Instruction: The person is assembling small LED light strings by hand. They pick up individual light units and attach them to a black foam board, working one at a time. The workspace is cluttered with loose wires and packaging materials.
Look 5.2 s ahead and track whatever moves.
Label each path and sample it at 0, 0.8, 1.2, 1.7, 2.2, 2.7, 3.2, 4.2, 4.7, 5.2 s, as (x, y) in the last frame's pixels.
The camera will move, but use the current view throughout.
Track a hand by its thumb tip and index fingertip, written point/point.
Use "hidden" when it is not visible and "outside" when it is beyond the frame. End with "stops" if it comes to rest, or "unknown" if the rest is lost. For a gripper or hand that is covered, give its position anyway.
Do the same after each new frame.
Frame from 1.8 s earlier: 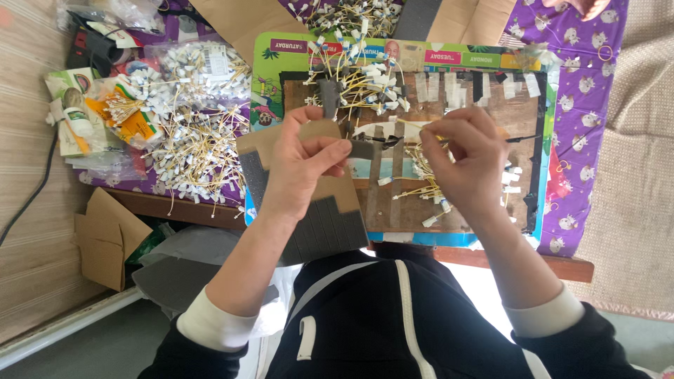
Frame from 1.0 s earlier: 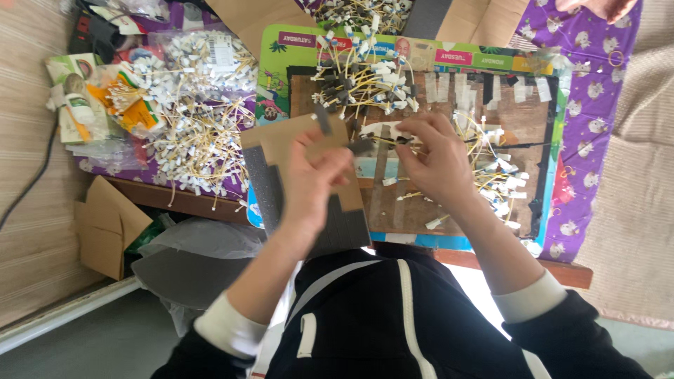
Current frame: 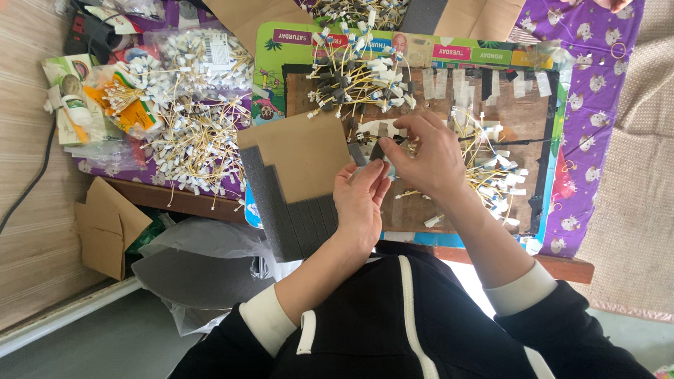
yellow wire with white connectors: (388, 141) (396, 142) (385, 153) (383, 151) (383, 153) (378, 156) (380, 165) hidden hidden hidden
gray foam strip: (378, 151) (386, 132) (383, 142) (379, 154) (382, 156) (374, 157) (379, 161) hidden hidden hidden
gray foam strip: (357, 155) (335, 124) (331, 88) (345, 74) (358, 81) (360, 81) (373, 90) (341, 40) (286, 118) (319, 133)
left hand: (375, 166)/(357, 163) (344, 149)/(340, 139) (345, 125)/(335, 97) (386, 167)/(351, 95) (368, 161)/(355, 97) (373, 164)/(357, 99) (357, 141)/(367, 105) (349, 91)/(338, 52) (293, 146)/(283, 127) (317, 155)/(312, 141)
right hand: (383, 142)/(396, 124) (407, 132)/(406, 126) (398, 154)/(399, 150) (398, 157)/(401, 154) (400, 152)/(403, 148) (393, 161)/(396, 157) (396, 172)/(397, 166) (460, 170)/(455, 161) (400, 174)/(403, 168) (403, 162)/(402, 154)

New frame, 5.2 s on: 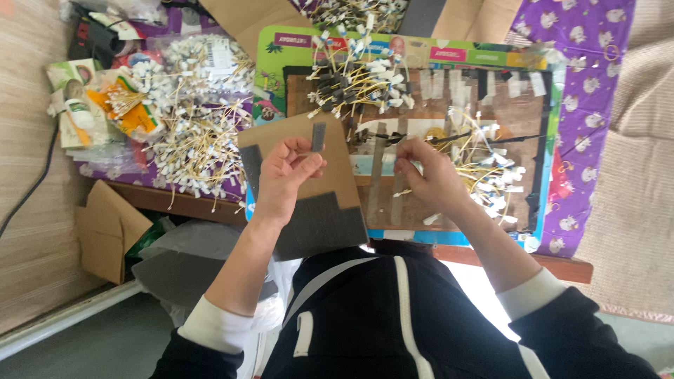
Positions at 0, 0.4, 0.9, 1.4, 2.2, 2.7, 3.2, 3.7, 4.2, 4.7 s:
yellow wire with white connectors: (411, 151) (413, 150) (426, 148) (421, 167) (388, 139) (388, 146) (390, 146) (390, 143) (386, 148) (391, 153)
gray foam strip: (318, 138) (362, 128) (352, 120) (356, 143) (370, 150) (379, 154) (380, 152) (382, 150) (381, 139) (384, 140)
left hand: (317, 160)/(312, 146) (371, 173)/(357, 143) (366, 175)/(346, 140) (377, 184)/(361, 155) (345, 137)/(323, 110) (376, 168)/(372, 170) (379, 161)/(371, 168) (382, 158)/(373, 169) (380, 149)/(373, 168) (347, 134)/(385, 151)
right hand: (402, 165)/(401, 158) (435, 137)/(442, 125) (435, 153)/(441, 142) (453, 137)/(463, 132) (389, 141)/(388, 135) (395, 155)/(396, 138) (396, 152)/(395, 139) (397, 152)/(396, 138) (394, 155)/(392, 146) (404, 153)/(404, 146)

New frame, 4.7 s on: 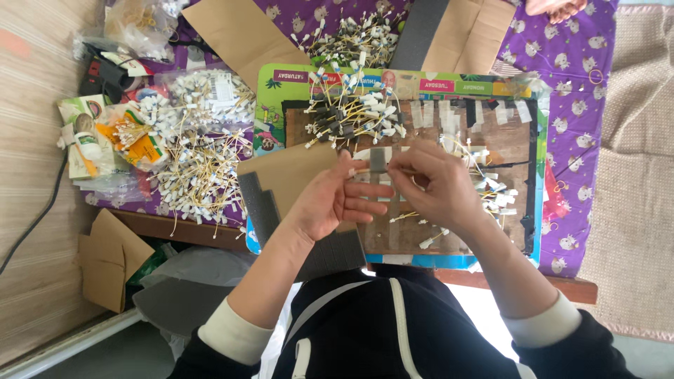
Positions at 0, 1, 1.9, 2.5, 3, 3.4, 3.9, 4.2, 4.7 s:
yellow wire with white connectors: (383, 172) (399, 192) hidden hidden hidden hidden hidden hidden hidden
yellow wire with white connectors: hidden hidden (452, 163) (439, 146) (366, 163) (377, 166) (380, 166) (381, 168) (387, 177)
gray foam strip: (377, 160) (400, 188) hidden hidden hidden hidden hidden hidden hidden
gray foam strip: hidden hidden hidden hidden (292, 190) (358, 184) (372, 172) (376, 170) (382, 175)
left hand: (342, 155)/(379, 170) (397, 205)/(393, 143) (286, 179)/(292, 162) (272, 213)/(267, 203) (299, 195)/(285, 189) (351, 193)/(351, 182) (367, 178)/(367, 177) (373, 172)/(373, 182) (369, 166)/(386, 169)
right hand: (396, 172)/(395, 165) (416, 191)/(414, 195) (453, 168)/(456, 168) (470, 131)/(468, 129) (368, 163)/(371, 162) (384, 172)/(378, 151) (387, 173)/(383, 156) (387, 166)/(387, 160) (397, 181)/(392, 173)

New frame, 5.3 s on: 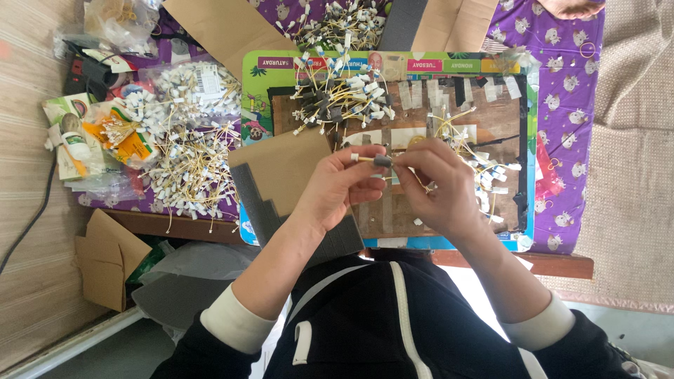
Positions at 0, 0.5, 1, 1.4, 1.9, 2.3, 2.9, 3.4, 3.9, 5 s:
yellow wire with white connectors: (383, 161) (387, 180) (393, 173) (389, 175) (395, 178) (391, 187) hidden hidden hidden hidden
yellow wire with white connectors: hidden hidden hidden hidden hidden hidden (447, 121) (471, 96) (355, 145) (372, 155)
gray foam strip: (382, 161) (386, 180) (393, 173) (381, 179) (395, 179) hidden hidden hidden hidden hidden
gray foam strip: hidden hidden hidden hidden hidden hidden hidden hidden (245, 191) (364, 158)
left hand: (371, 164)/(381, 152) (383, 190)/(383, 138) (383, 178)/(386, 142) (378, 165)/(378, 136) (387, 178)/(391, 137) (396, 197)/(414, 155) (294, 113)/(293, 104) (254, 193)/(253, 175) (258, 191)/(239, 182) (362, 165)/(361, 167)
right hand: (399, 169)/(397, 162) (397, 183)/(398, 180) (400, 184)/(399, 176) (398, 187)/(397, 179) (404, 186)/(405, 185) (405, 190)/(401, 191) (456, 115)/(454, 111) (471, 103)/(469, 77) (361, 151)/(355, 142) (379, 163)/(375, 143)

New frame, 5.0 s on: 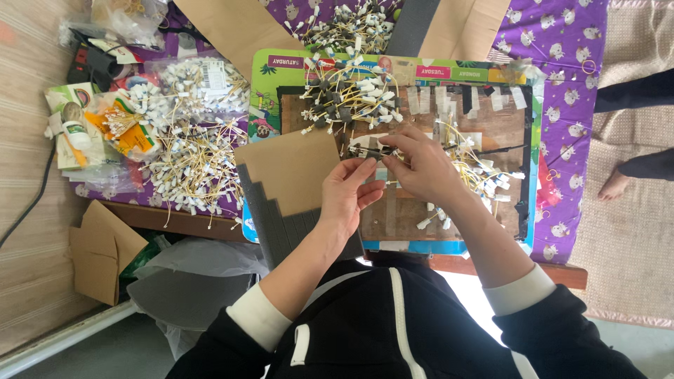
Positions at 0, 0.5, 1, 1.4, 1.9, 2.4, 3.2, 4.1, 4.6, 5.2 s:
yellow wire with white connectors: (379, 153) (371, 152) (409, 147) (397, 163) (398, 164) (406, 176) hidden hidden hidden hidden
gray foam strip: (371, 156) (364, 161) (380, 154) (396, 147) (398, 158) (407, 174) hidden hidden hidden hidden
gray foam strip: hidden hidden hidden hidden hidden hidden hidden (259, 194) (343, 162) (376, 156)
left hand: (369, 162)/(367, 164) (343, 159)/(334, 156) (469, 192)/(462, 182) (360, 130)/(397, 153) (388, 162)/(394, 139) (407, 184)/(419, 146) (265, 179)/(270, 153) (268, 199)/(254, 185) (336, 168)/(335, 154) (368, 164)/(368, 159)
right hand: (386, 160)/(382, 141) (385, 160)/(384, 147) (402, 137)/(410, 133) (415, 162)/(414, 156) (417, 170)/(418, 164) (420, 178)/(415, 178) (461, 128)/(459, 126) (376, 139)/(377, 137) (369, 148)/(370, 145) (388, 152)/(387, 138)

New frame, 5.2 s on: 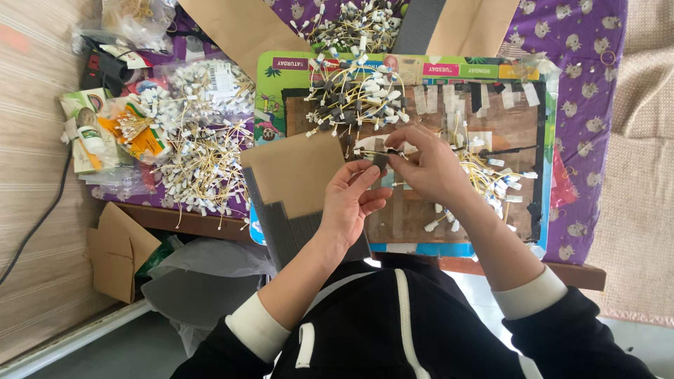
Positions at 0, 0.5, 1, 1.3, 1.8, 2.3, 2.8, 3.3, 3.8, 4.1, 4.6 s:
yellow wire with white connectors: (383, 154) (378, 151) (381, 150) (382, 154) (380, 154) (381, 156) (384, 161) (388, 170) (387, 183) hidden hidden
gray foam strip: (379, 162) (353, 160) (342, 153) (376, 162) (375, 159) (379, 141) (383, 162) (385, 166) (390, 178) hidden hidden
left hand: (371, 171)/(371, 166) (344, 167)/(344, 162) (341, 162)/(334, 156) (371, 169)/(368, 167) (373, 157)/(366, 163) (342, 141)/(376, 153) (383, 167)/(382, 144) (373, 167)/(382, 136) (394, 188)/(402, 165) (372, 117)/(374, 104) (253, 191)/(258, 162)
right hand: (391, 158)/(389, 144) (381, 153)/(380, 150) (389, 159)/(389, 144) (391, 158)/(388, 139) (388, 159)/(387, 148) (398, 157)/(398, 151) (399, 166)/(401, 161) (400, 178)/(403, 173) (401, 184)/(397, 196) (467, 147)/(462, 150) (470, 148)/(474, 136)

